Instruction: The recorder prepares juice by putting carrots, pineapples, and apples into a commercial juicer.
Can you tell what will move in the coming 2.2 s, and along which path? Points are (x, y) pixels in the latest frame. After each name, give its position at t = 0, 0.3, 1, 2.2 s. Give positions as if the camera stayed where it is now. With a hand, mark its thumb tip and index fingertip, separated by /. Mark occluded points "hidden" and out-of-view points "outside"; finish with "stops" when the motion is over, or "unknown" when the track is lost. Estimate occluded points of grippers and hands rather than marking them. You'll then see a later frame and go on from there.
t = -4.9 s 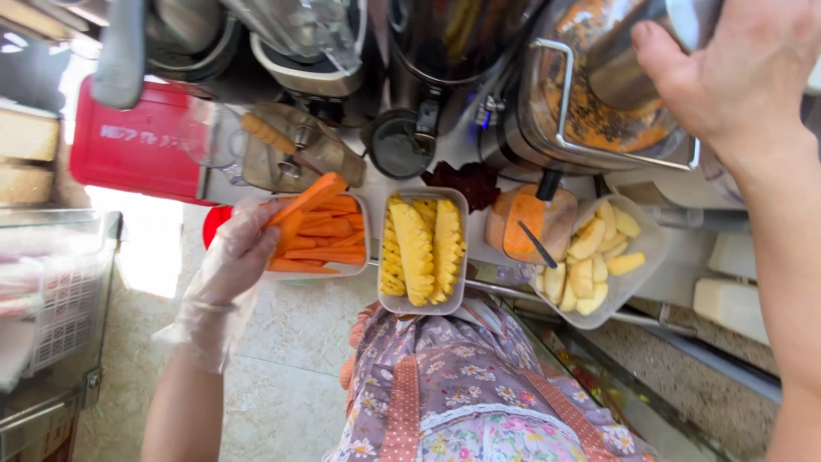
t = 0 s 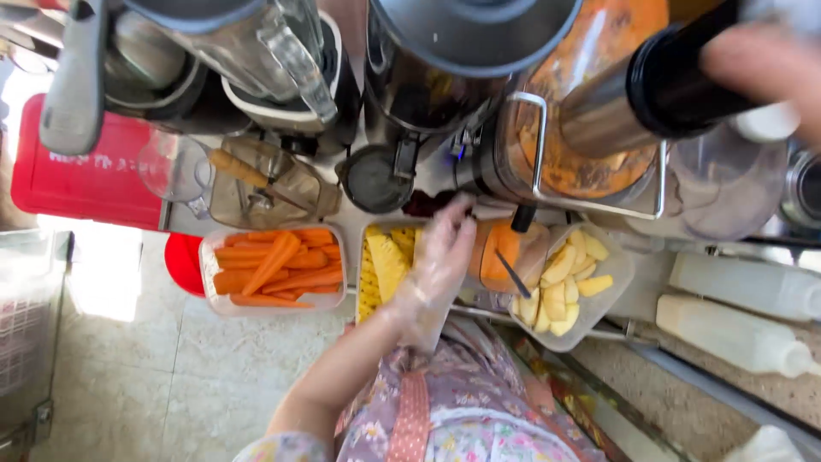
black juicer pusher with silver cap: (725, 62) (667, 85) (661, 85) hidden
left hand: (474, 224)/(470, 203) (450, 167)/(452, 170) (461, 139)/(469, 141) (409, 325)/(400, 301)
right hand: (639, 90)/outside (616, 112)/(682, 26) (610, 98)/(686, 46) (470, 438)/(476, 426)

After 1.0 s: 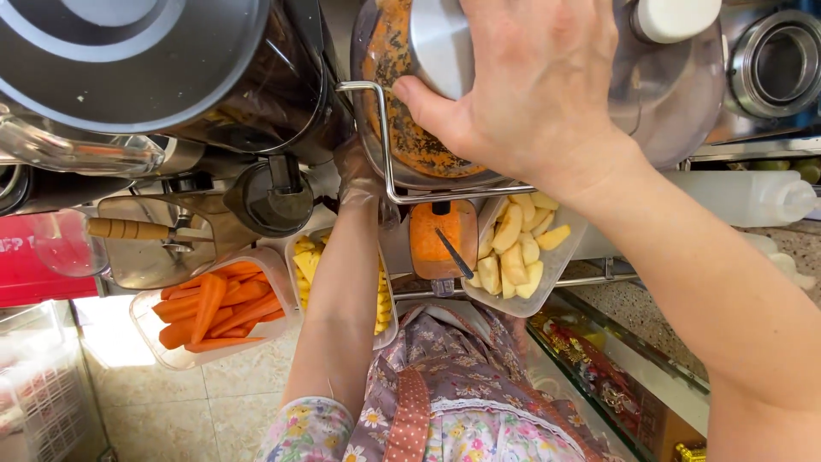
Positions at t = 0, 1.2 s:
left hand: (368, 128)/(382, 126) (354, 334)/(343, 312)
right hand: (405, 74)/outside (456, 423)/(461, 410)

